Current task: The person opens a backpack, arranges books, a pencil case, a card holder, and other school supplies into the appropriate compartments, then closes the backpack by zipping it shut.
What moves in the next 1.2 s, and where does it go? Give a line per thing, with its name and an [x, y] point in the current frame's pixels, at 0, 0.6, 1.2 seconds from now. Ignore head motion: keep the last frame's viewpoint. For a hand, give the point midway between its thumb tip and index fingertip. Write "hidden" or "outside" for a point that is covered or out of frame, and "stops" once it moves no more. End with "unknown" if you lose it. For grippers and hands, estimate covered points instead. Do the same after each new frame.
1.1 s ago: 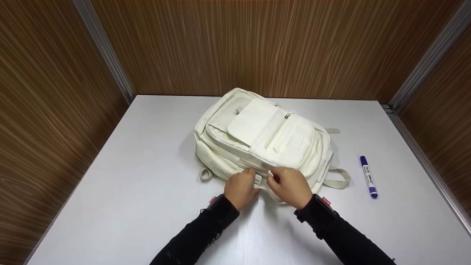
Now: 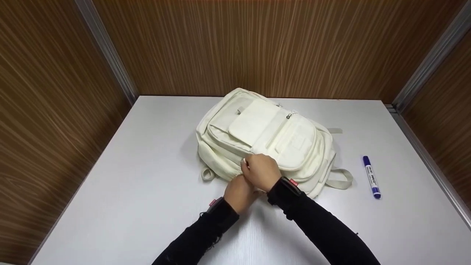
right hand: [249, 164] [299, 156] unknown

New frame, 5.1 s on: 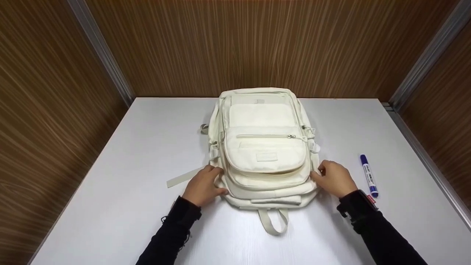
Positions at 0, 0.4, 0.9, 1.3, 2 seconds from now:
left hand: [230, 181] [229, 168] [250, 165] [256, 165] [260, 153]
right hand: [320, 171] [339, 160] [368, 166] [373, 178] [372, 172]

